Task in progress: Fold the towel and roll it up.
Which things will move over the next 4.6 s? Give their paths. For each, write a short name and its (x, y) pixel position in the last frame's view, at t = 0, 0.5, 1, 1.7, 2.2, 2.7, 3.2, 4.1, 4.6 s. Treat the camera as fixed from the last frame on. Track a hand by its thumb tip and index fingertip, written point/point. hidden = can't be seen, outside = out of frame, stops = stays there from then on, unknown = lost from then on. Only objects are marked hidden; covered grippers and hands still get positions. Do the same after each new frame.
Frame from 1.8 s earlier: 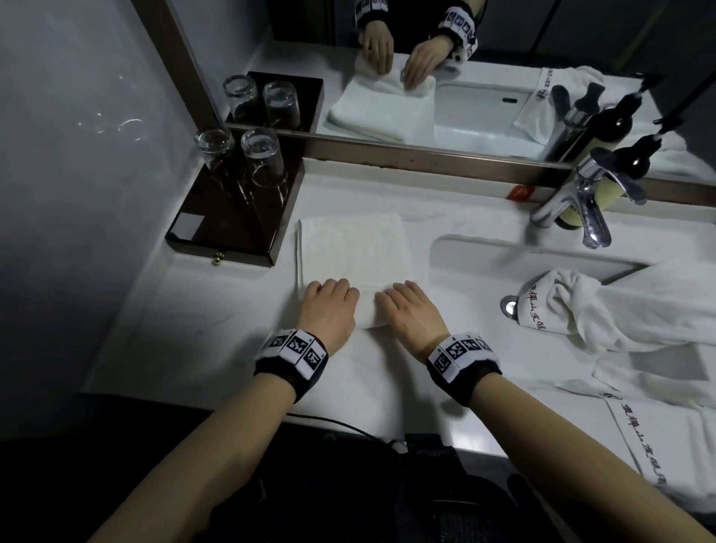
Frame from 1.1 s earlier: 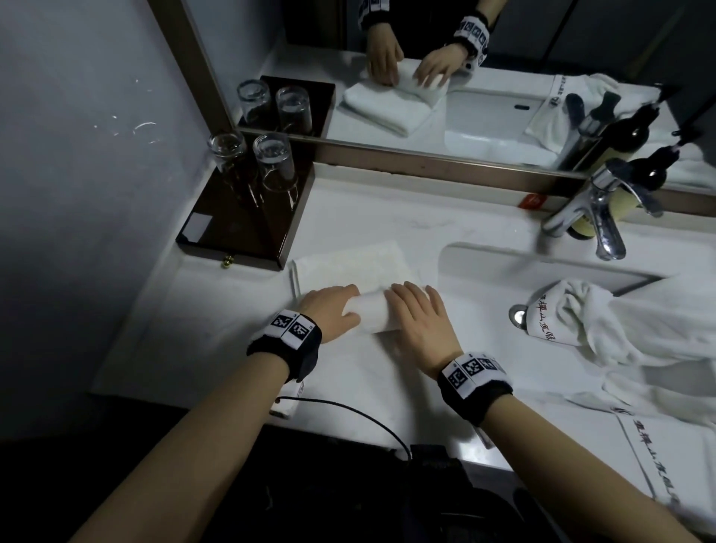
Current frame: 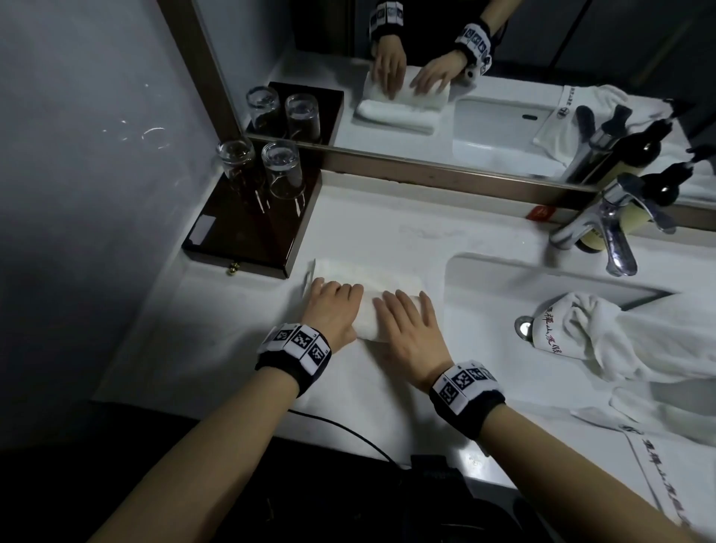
thick white towel: (367, 302) (363, 295) (366, 285) (372, 242) (376, 221) (371, 203) (367, 184) (361, 183) (360, 184)
left hand: (343, 321)/(354, 292) (338, 320)/(359, 294) (340, 294)/(361, 260) (345, 285)/(373, 251) (354, 252)/(368, 239) (357, 237)/(366, 218) (347, 194)/(357, 196) (350, 195)/(367, 184) (347, 214)/(366, 177)
right hand: (392, 354)/(388, 312) (378, 320)/(378, 285) (396, 303)/(385, 269) (407, 263)/(395, 230) (409, 237)/(399, 210) (396, 231)/(396, 196) (404, 216)/(403, 180) (399, 199)/(396, 177) (409, 205)/(398, 173)

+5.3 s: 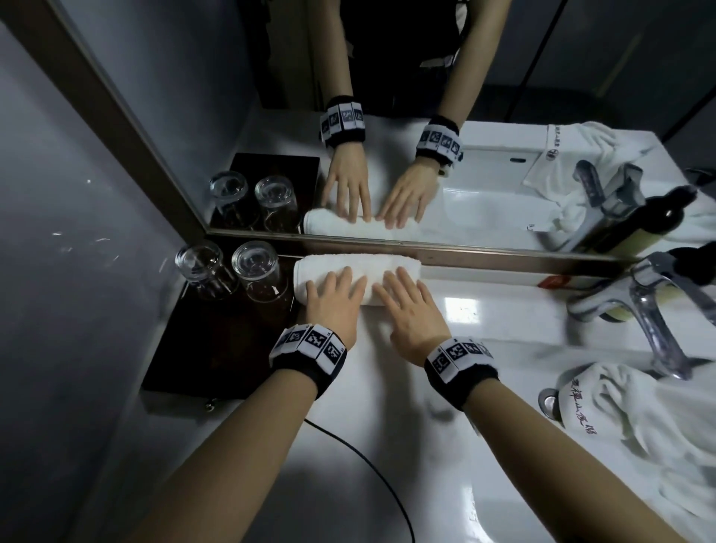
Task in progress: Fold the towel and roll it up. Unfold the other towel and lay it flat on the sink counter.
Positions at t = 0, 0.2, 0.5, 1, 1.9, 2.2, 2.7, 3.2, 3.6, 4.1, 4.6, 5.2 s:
small white towel with lettering: (711, 540) (711, 540) (711, 540) (711, 540) (711, 540) (711, 540) (711, 540) (711, 540) (711, 540) (711, 540) outside (610, 468)
left hand: (345, 315)/(363, 274) (345, 320)/(361, 278) (349, 338)/(366, 298) (331, 333)/(343, 292) (333, 305)/(343, 271) (333, 304)/(346, 269) (350, 324)/(365, 286) (520, 438)/(541, 432) outside outside outside (608, 508)/(606, 477)
right hand: (395, 324)/(377, 280) (397, 326)/(378, 283) (413, 355)/(389, 310) (418, 330)/(415, 280) (409, 296)/(405, 269) (409, 297)/(409, 270) (419, 327)/(430, 290) (615, 486)/(604, 465) outside outside outside outside

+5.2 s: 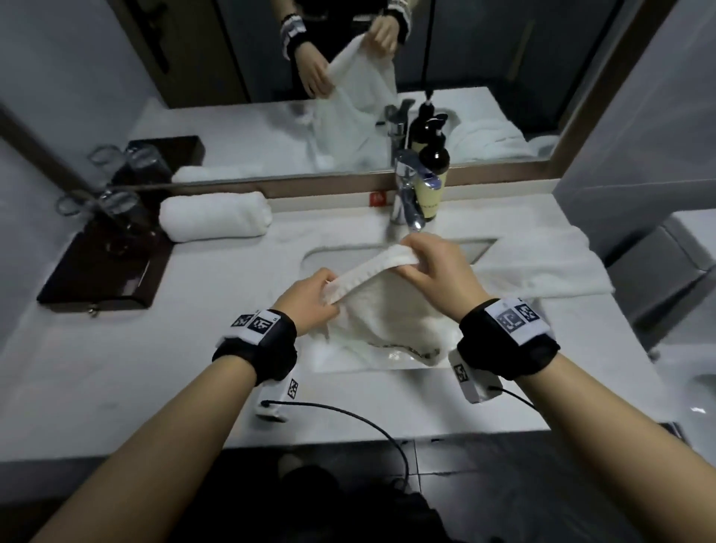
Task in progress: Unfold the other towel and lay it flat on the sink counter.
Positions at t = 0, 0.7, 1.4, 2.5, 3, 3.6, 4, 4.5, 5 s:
small white towel with lettering: (386, 308) (234, 316) (162, 314) (216, 310) (227, 308) (212, 302) (195, 313) (184, 358) (177, 373)
left hand: (334, 305)/(338, 289) (113, 295)/(119, 278) (16, 298)/(20, 282) (157, 228)/(154, 218) (215, 288)/(221, 264) (187, 323)/(195, 299) (162, 399)/(165, 370) (140, 457)/(148, 416) (101, 461)/(114, 448)
right hand: (390, 263)/(398, 258) (268, 284)/(261, 283) (205, 248)/(187, 262) (286, 234)/(297, 223) (249, 274)/(244, 251) (248, 316)/(245, 288) (240, 383)/(245, 350) (218, 465)/(236, 412) (266, 456)/(245, 442)

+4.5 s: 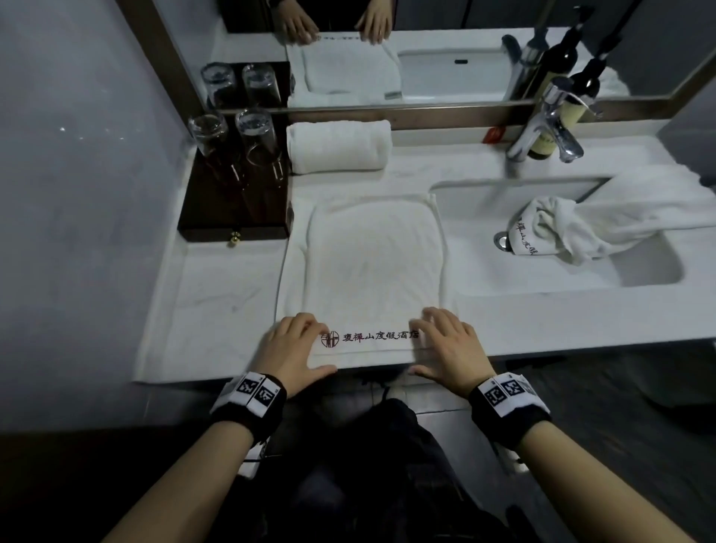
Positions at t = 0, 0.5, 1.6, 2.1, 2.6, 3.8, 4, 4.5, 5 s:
small white towel with lettering: (367, 278) (368, 290) (387, 241) (378, 238) (379, 242) (377, 245) (375, 242) (366, 242) (362, 249)
left hand: (333, 370)/(326, 335) (295, 375)/(308, 362) (291, 214)/(292, 215) (309, 205)/(310, 195) (351, 261)/(343, 226) (343, 277)/(338, 242) (343, 280)/(332, 241) (325, 279)/(323, 265) (336, 278)/(328, 252)
right hand: (410, 374)/(413, 330) (458, 365)/(435, 353) (459, 224)/(459, 221) (440, 222)/(448, 201) (440, 227)/(450, 233) (445, 215)/(451, 212) (433, 215)/(440, 224) (430, 197)/(419, 185) (390, 244)/(394, 211)

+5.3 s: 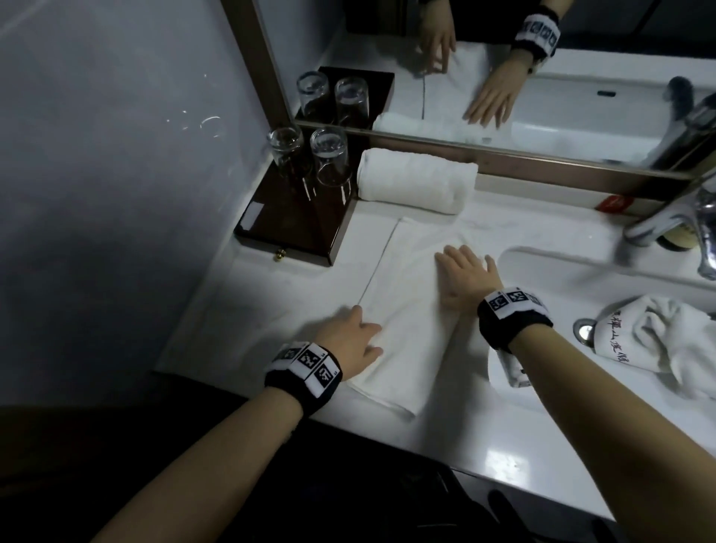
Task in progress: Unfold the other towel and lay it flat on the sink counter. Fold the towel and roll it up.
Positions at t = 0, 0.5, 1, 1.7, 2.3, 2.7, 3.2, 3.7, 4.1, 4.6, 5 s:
small white towel with lettering: (405, 311) (406, 311) (406, 314) (409, 302) (408, 308) (403, 308) (407, 306) (413, 303) (411, 300) stops
left hand: (380, 344)/(378, 323) (382, 305)/(394, 267) (404, 302)/(426, 239) (401, 326)/(419, 271) (379, 377)/(379, 359) (357, 377)/(370, 368) (364, 352)/(371, 345) (361, 358)/(374, 356) (367, 372)/(374, 362) (377, 332)/(383, 324) (378, 357)/(382, 339)
right hand: (444, 297)/(440, 253) (449, 296)/(454, 261) (428, 299)/(446, 238) (414, 317)/(421, 278) (421, 374)/(419, 363) (429, 412)/(422, 396) (439, 380)/(436, 368) (434, 392)/(440, 387) (440, 369)/(435, 369) (447, 358)/(456, 349) (439, 377)/(430, 358)

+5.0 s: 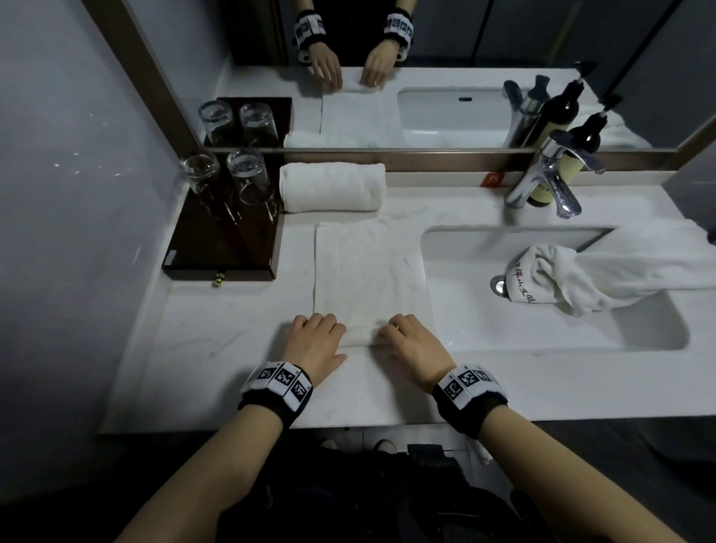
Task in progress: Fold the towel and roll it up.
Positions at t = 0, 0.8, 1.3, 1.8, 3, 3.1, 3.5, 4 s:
small white towel with lettering: (360, 284) (357, 293) (352, 291) (354, 291) (353, 304) (353, 300) (353, 293) (354, 286)
left hand: (341, 348)/(340, 332) (327, 335)/(340, 326) (322, 335)/(344, 317) (319, 339)/(340, 325) (326, 329)/(340, 311) (326, 320)/(339, 307) (331, 308)/(341, 294) (329, 318)/(340, 306)
right hand: (398, 348)/(386, 335) (396, 358)/(384, 347) (391, 327)/(377, 315) (398, 335)/(388, 318) (385, 349)/(385, 330) (386, 337)/(385, 321) (389, 310)/(381, 303) (391, 296)/(375, 282)

